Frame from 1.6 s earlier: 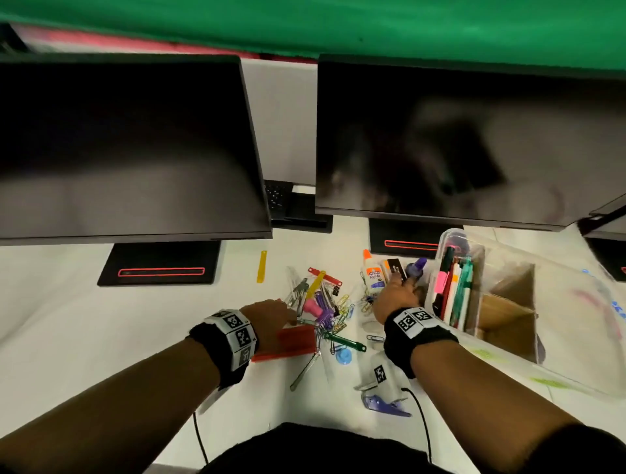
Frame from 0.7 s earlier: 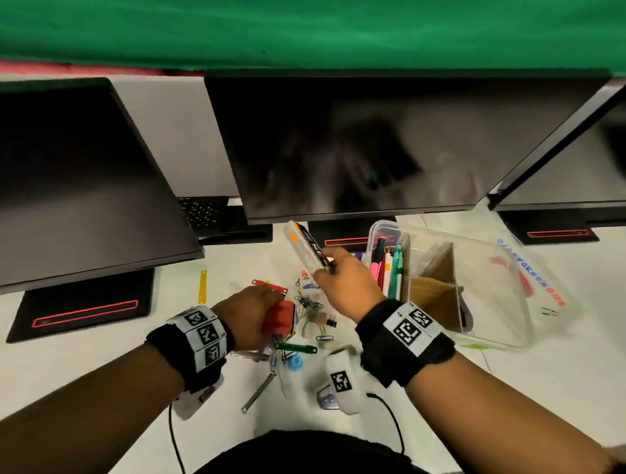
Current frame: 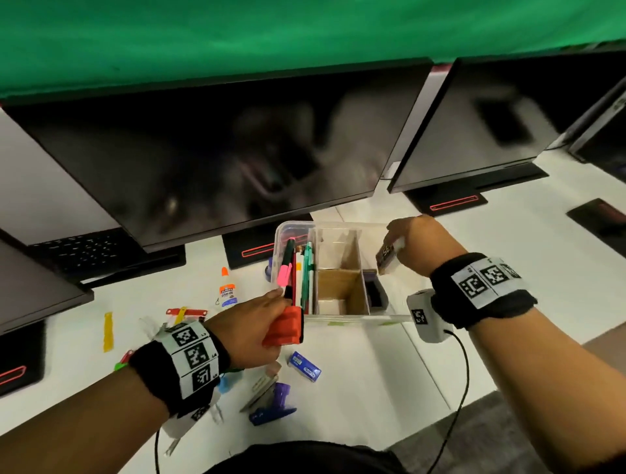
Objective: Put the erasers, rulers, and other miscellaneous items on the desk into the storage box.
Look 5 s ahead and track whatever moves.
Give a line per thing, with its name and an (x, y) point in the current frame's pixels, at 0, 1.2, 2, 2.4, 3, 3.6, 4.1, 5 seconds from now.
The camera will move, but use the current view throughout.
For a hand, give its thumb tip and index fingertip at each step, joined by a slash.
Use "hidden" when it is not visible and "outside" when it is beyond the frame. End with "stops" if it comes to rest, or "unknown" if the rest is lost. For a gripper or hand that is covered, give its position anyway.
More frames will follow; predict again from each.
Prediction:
red stapler: (285, 326) (283, 330) (288, 299) (384, 232) (372, 257) (369, 249) stops
clear case with black label: (388, 256) (377, 273) (378, 270) stops
small blue-purple stapler: (269, 411) (269, 411) (269, 411) (269, 411) (269, 411) (269, 411) (257, 403) (297, 306)
left hand: (287, 344)/(300, 302) (284, 353)/(298, 304) (308, 315)/(297, 282) (282, 313)/(297, 302) (277, 313)/(294, 307) (184, 368)/(197, 359) (182, 409)/(196, 390) (217, 382)/(231, 377)
right hand: (405, 243)/(385, 242) (381, 266)/(383, 252) (296, 288)/(307, 290) (397, 223)/(399, 219) (378, 255)/(381, 249) (256, 387)/(244, 371) (256, 406)/(247, 395) (284, 291)/(273, 275)

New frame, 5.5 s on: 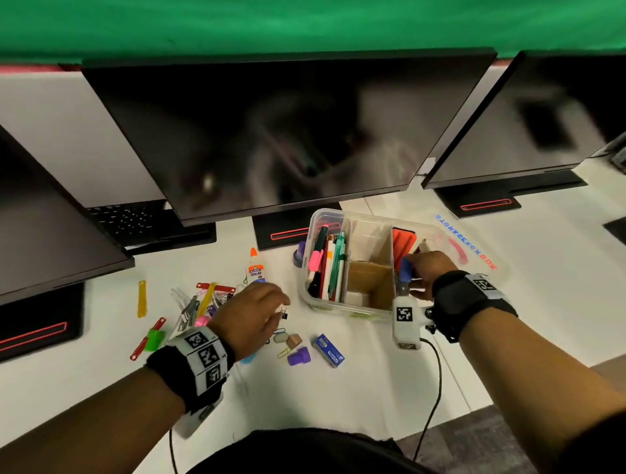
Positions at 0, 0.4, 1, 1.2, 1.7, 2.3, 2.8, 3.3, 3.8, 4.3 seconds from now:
small blue-purple stapler: (405, 274) (403, 283) (400, 296) stops
small blue staple box: (329, 350) (329, 350) (329, 350) (322, 350) (373, 314) (399, 251) stops
white glue bottle with orange cap: (254, 268) (254, 268) (254, 268) (254, 268) (254, 268) (254, 268) (254, 268) (251, 258) (235, 282) (307, 248)
left hand: (280, 313)/(288, 304) (305, 293)/(323, 280) (307, 293)/(315, 292) (304, 294)/(318, 288) (306, 293)/(318, 288) (307, 294)/(324, 284) (257, 301)/(285, 285) (188, 329)/(208, 313) (180, 341)/(200, 320) (271, 256)/(282, 244)
right hand: (406, 259)/(401, 263) (397, 275)/(391, 280) (326, 326)/(322, 328) (326, 360)/(313, 336) (370, 304)/(377, 298) (404, 255)/(408, 244) (307, 247)/(299, 249) (253, 288)/(245, 267) (252, 286)/(244, 277) (304, 253)/(309, 230)

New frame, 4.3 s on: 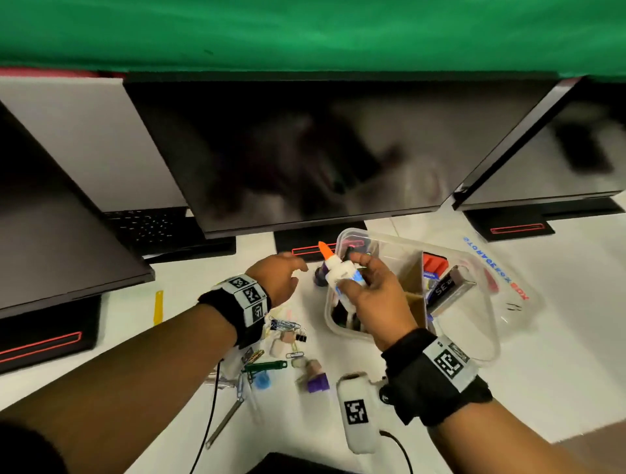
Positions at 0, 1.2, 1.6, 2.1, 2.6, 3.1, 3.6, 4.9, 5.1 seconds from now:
white glue bottle with orange cap: (341, 277) hidden hidden hidden hidden hidden (449, 319) stops
purple-capped glue bottle: (321, 275) (327, 261) (376, 293) (455, 286) (459, 310) (462, 334) (466, 358) stops
purple pencil sharpener: (318, 383) (318, 383) (318, 383) (318, 383) (318, 383) (318, 383) hidden (393, 322) (391, 325)
light blue pencil sharpener: (262, 380) (262, 380) (262, 380) (262, 380) (262, 380) (262, 380) (262, 380) (351, 315) (384, 318)
left hand: (296, 276)/(307, 264) (326, 252)/(330, 248) (375, 286)/(384, 278) (361, 325)/(367, 311) (353, 332)/(353, 327) (332, 320)/(339, 315) (251, 361)/(260, 356) (361, 313)/(362, 303) (375, 319)/(386, 303)
right hand: (336, 280)/(343, 256) (456, 304)/(456, 303) (381, 307)/(383, 275) (445, 290)/(448, 292) (453, 331)/(457, 321) (442, 311)/(444, 305) (310, 371)/(298, 357) (392, 337)/(397, 323) (393, 332)/(395, 320)

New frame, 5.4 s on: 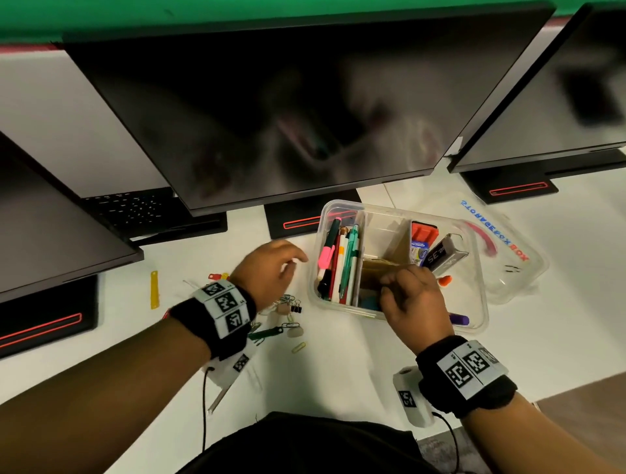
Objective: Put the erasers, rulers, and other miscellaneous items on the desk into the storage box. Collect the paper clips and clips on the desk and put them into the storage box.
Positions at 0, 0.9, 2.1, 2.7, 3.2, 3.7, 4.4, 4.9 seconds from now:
purple pencil sharpener: (380, 295) (375, 308) hidden hidden hidden hidden hidden hidden
pink pencil sharpener: (214, 315) (214, 315) (214, 315) (217, 319) (219, 321) (261, 295) (388, 288) (381, 295)
white eraser: hidden (293, 318) (392, 285) hidden hidden hidden hidden hidden
left hand: (293, 261)/(308, 258) (273, 319)/(288, 311) (349, 289)/(361, 277) (252, 274)/(268, 270) (212, 326)/(227, 314) (265, 305)/(260, 267) (213, 324)/(220, 299) (144, 327)/(154, 311)
right hand: (385, 288)/(381, 285) (295, 337)/(295, 328) (385, 290)/(391, 287) (391, 297)/(390, 284) (391, 296)/(390, 296) (280, 304)/(276, 276) (386, 286)/(381, 278) (269, 331)/(259, 325)

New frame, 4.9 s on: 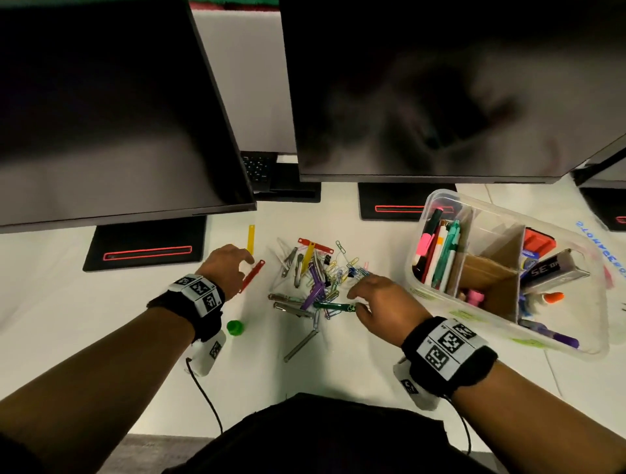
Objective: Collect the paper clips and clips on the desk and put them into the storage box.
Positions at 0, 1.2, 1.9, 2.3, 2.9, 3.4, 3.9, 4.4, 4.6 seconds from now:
green pencil sharpener: (235, 327) (364, 258) hidden hidden hidden hidden hidden hidden hidden
green paper fastener strip: (335, 306) (335, 306) (335, 306) (325, 305) (322, 287) (319, 324) (328, 333) hidden hidden
left hand: (242, 270)/(251, 259) (338, 262)/(336, 252) (300, 307)/(300, 296) (293, 300)/(293, 294) (298, 287)/(302, 280) (293, 308)/(292, 301) (296, 291)/(297, 293) (305, 296)/(303, 286) (297, 296)/(297, 284)
right hand: (357, 301)/(346, 293) (355, 267)/(358, 253) (386, 264)/(378, 264) (334, 305)/(335, 304) (335, 288)/(324, 285) (326, 327)/(303, 318) (330, 335)/(322, 330) (320, 343)/(313, 331) (320, 341)/(319, 331)

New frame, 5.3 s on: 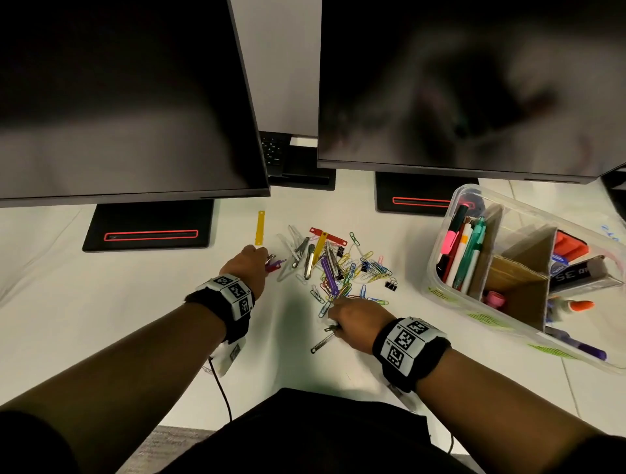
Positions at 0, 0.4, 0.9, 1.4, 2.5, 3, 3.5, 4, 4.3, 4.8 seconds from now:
silver metal fastener strips: (323, 342) (325, 320) (391, 246) (517, 240) hidden hidden hidden hidden hidden hidden
red paper fastener strip: (271, 267) (265, 236) hidden hidden hidden hidden hidden hidden hidden hidden
yellow paper fastener strip: (260, 228) (260, 219) (274, 231) (278, 236) (482, 219) hidden hidden hidden hidden hidden
purple paper fastener strip: (276, 262) (263, 226) (264, 221) (272, 229) (463, 209) (490, 262) hidden hidden hidden hidden
clear storage box with dividers: (528, 275) (528, 275) (528, 275) (528, 275) (494, 278) (506, 283) (502, 282) (508, 285) stops
yellow paper fastener strip: (319, 247) (319, 247) (319, 247) (319, 247) (319, 247) (319, 247) (319, 247) (319, 247) (322, 242) (305, 275)
left hand: (267, 266)/(264, 258) (264, 237)/(254, 229) (262, 234)/(254, 232) (265, 238)/(259, 231) (470, 210)/(456, 213) (491, 252)/(492, 248) (497, 246)/(508, 230) (333, 241)/(341, 236) (308, 270)/(326, 248) (286, 303)/(293, 305)
right hand: (334, 324)/(330, 322) (340, 317)/(336, 314) (406, 256)/(394, 249) (515, 249)/(525, 239) (495, 274)/(478, 264) (516, 334)/(503, 316) (515, 329)/(503, 313) (393, 307)/(382, 293) (341, 310)/(331, 288) (339, 316)/(327, 310)

